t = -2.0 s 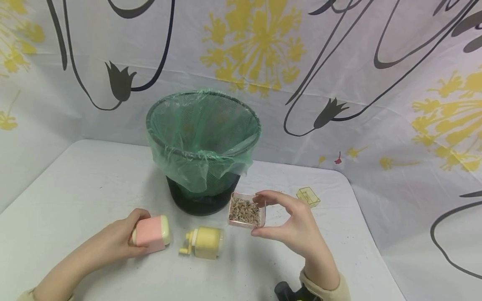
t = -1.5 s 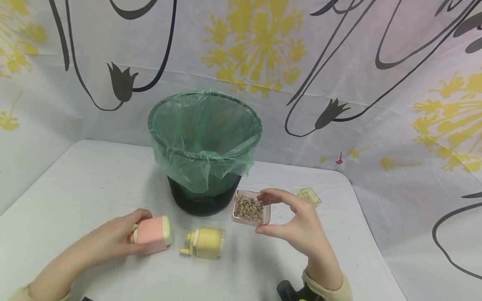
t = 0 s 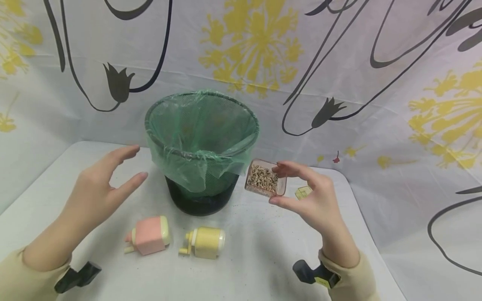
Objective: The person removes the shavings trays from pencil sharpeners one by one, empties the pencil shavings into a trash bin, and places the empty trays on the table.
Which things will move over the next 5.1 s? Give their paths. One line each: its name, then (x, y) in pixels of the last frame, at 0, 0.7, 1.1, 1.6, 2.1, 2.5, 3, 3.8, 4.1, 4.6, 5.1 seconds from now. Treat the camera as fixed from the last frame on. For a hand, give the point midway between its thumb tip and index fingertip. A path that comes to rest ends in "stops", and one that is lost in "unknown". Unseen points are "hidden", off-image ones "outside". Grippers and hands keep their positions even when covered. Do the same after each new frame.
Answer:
clear pink shavings tray: (265, 179) (266, 155) (258, 138) (253, 126) (247, 115) (244, 107) (240, 105) stops
left hand: (147, 162) (161, 145) (166, 146) stops
right hand: (278, 183) (279, 159) (272, 143) (264, 131) (258, 118) (255, 110) (250, 106) (246, 109) unknown

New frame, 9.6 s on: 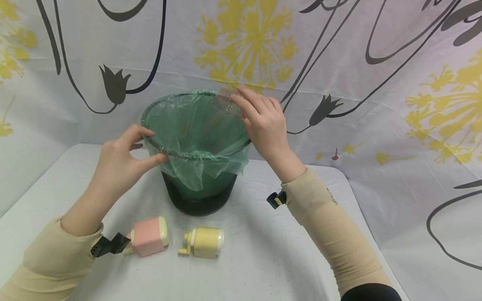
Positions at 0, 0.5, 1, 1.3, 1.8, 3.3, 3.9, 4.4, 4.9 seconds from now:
right hand: (245, 102) (242, 103) (242, 102) (243, 102) (242, 103) (238, 107) (238, 109) (240, 111) (242, 114)

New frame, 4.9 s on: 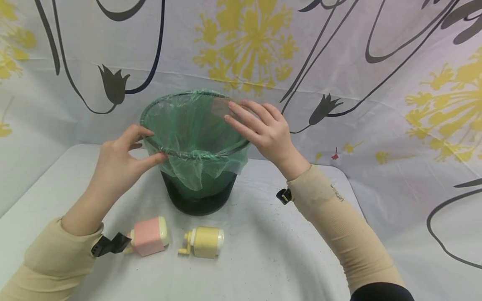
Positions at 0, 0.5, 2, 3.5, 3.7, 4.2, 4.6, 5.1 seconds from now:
clear pink shavings tray: (223, 108) (224, 109) (234, 102) (266, 107) (269, 111) (277, 122) (281, 132) (283, 143)
right hand: (241, 113) (241, 116) (249, 107) (275, 112) (279, 116) (285, 128) (288, 139) (290, 150)

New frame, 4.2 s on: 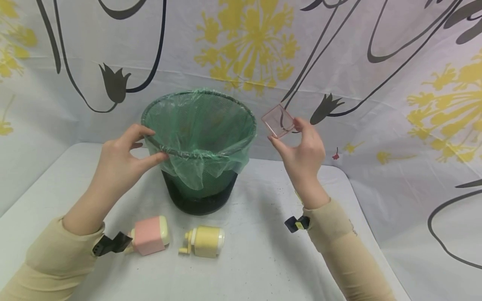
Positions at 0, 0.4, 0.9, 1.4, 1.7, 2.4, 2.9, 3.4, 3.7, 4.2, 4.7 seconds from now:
clear pink shavings tray: (278, 121) (282, 132) (284, 143) (285, 153) (284, 158) (281, 168) (278, 174) (276, 179) (275, 182) (274, 186) hidden
right hand: (286, 128) (289, 139) (291, 150) (291, 159) (290, 164) (287, 175) (285, 180) (285, 185) (284, 187) (283, 190) unknown

